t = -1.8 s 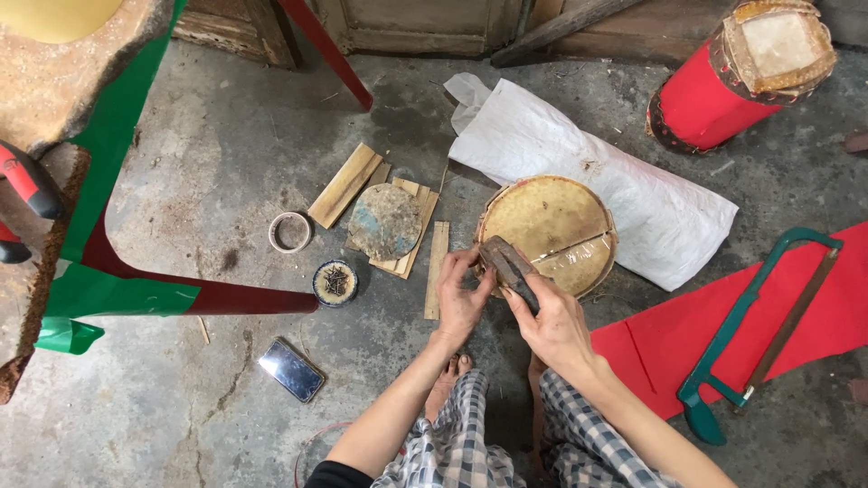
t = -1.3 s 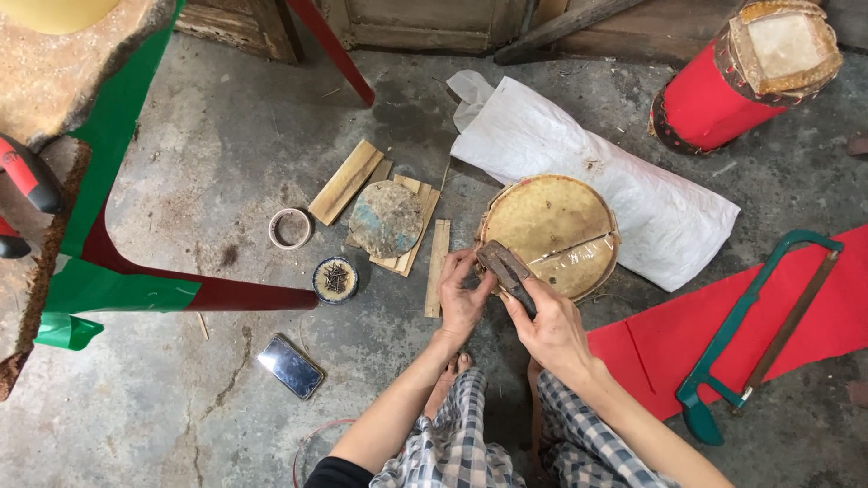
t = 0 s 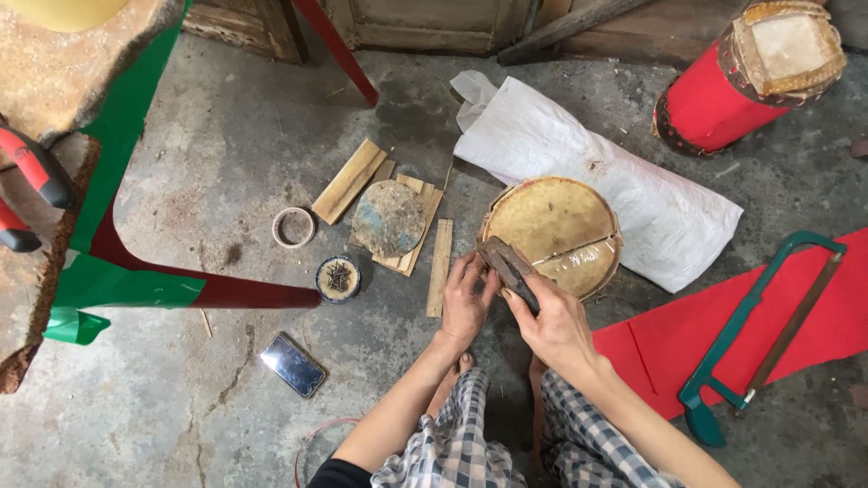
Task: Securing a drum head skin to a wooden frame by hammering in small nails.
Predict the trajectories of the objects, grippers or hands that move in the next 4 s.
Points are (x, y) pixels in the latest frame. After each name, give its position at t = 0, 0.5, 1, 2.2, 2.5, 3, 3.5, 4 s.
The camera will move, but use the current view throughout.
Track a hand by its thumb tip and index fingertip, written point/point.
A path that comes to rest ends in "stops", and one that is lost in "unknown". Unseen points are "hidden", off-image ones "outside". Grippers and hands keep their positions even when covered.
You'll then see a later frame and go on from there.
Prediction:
claw hammer with dark handle: (511, 270) (521, 278) (509, 281) (656, 278) (648, 289) (625, 277) (615, 276) (610, 275)
left hand: (495, 272)/(488, 263) (494, 272)/(489, 261) (495, 283)/(487, 272) (494, 243)/(473, 199) (503, 197)/(504, 188) (503, 195)/(512, 181) (507, 188)/(517, 181) (511, 192)/(513, 187)
right hand: (510, 299)/(514, 268) (511, 301)/(517, 265) (513, 307)/(515, 276) (625, 281)/(635, 280) (617, 281)/(626, 276) (602, 285)/(617, 274) (593, 283)/(619, 261) (588, 283)/(611, 269)

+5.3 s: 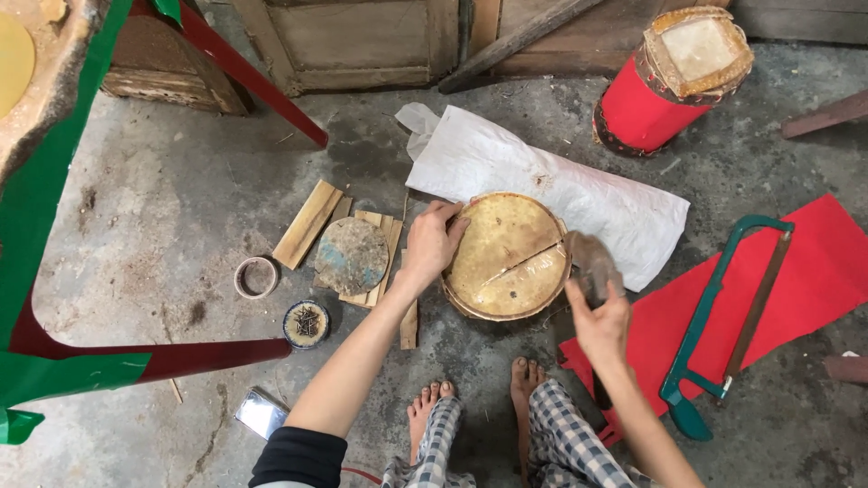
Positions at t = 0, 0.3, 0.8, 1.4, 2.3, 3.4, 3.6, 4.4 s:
claw hammer with dark handle: (594, 282) (596, 262) (592, 262) (598, 261) (487, 292) (482, 295) (463, 296) (469, 285)
left hand: (467, 222)/(462, 208) (464, 222)/(460, 207) (462, 221)/(460, 207) (456, 220)/(454, 198) (444, 285)/(445, 274) stops
right hand: (563, 287)/(582, 285) (565, 255)/(582, 249) (562, 258)/(579, 248) (568, 254)/(587, 248) (477, 314)/(484, 303) (470, 321)/(476, 290) (457, 317)/(458, 275) (462, 308)/(464, 263)

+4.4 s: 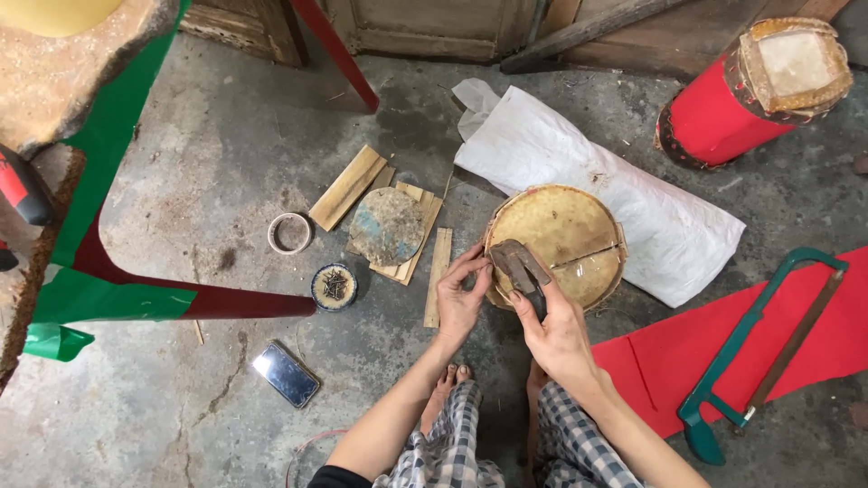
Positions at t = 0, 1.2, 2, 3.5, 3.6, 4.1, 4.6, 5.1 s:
claw hammer with dark handle: (523, 274) (516, 277) (547, 279) (513, 275) (517, 272) (526, 275) (532, 265) (534, 273)
left hand: (490, 269)/(489, 260) (489, 269)/(490, 261) (504, 276)/(485, 253) (492, 268)/(481, 238) (493, 267)/(481, 238) (494, 268)/(483, 238) (493, 267)/(479, 237) (493, 268)/(493, 259)
right hand: (512, 296)/(521, 250) (510, 299)/(513, 254) (533, 299)/(540, 273) (508, 294)/(512, 252) (508, 292)/(512, 250) (515, 297)/(519, 260) (523, 291)/(527, 258) (525, 296)/(531, 265)

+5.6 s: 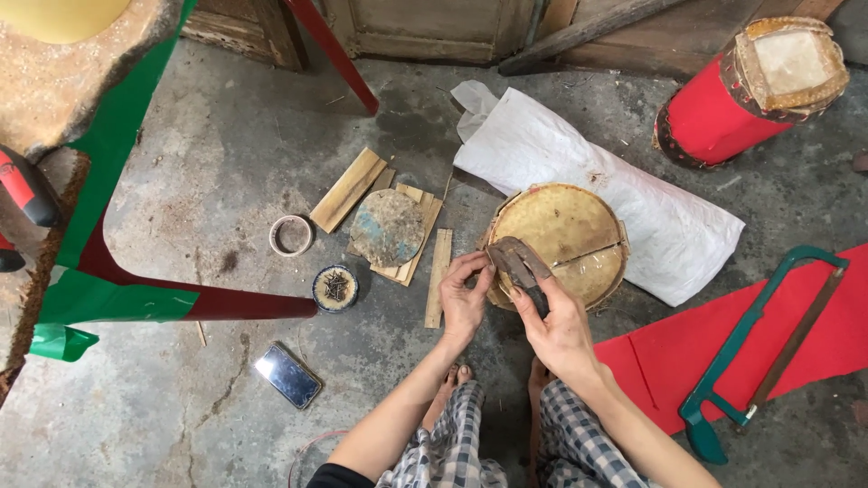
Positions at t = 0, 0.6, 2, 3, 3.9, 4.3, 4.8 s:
left hand: (493, 267)/(492, 261) (494, 268)/(492, 262) (493, 272)/(493, 268) (493, 271)/(494, 264) (507, 274)/(494, 253) stops

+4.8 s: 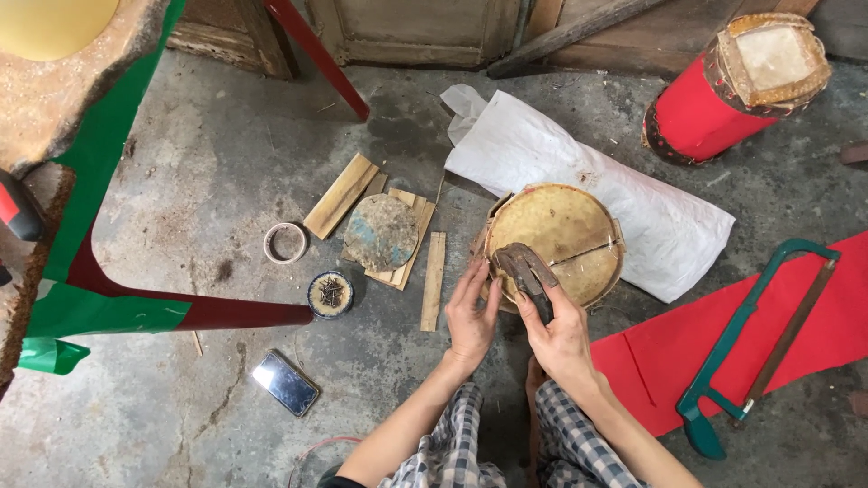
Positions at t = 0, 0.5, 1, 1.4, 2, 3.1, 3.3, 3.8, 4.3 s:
right hand: (517, 299)/(523, 271) (510, 294)/(515, 256) (510, 296)/(515, 258) (506, 295)/(512, 256) (505, 297)/(510, 274) (504, 289)/(512, 261) (513, 287)/(519, 263) (507, 289)/(514, 264) (508, 294)/(513, 268)

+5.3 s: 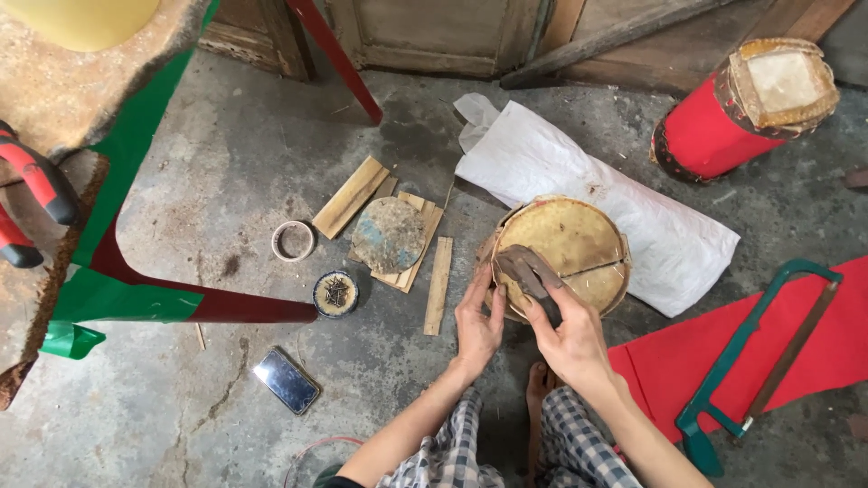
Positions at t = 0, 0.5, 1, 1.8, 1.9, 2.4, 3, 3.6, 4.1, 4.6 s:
claw hammer with dark handle: (529, 278) (541, 264) (526, 273) (535, 269) (537, 268) (522, 275) (525, 277) (531, 275) (528, 279) (541, 278)
left hand: (502, 286)/(492, 263) (503, 286)/(493, 264) (505, 286)/(496, 264) (501, 275)/(492, 262) (502, 272)/(495, 263) (498, 269)/(495, 264) (501, 273)/(496, 267) stops
right hand: (523, 303)/(528, 278) (532, 290)/(536, 262) (525, 296)/(525, 270) (529, 292)/(532, 261) (528, 290)/(533, 261) (515, 296)/(518, 266) (515, 299)/(522, 271) (521, 301)/(528, 277) (518, 302)/(523, 274) (534, 301)/(542, 272)

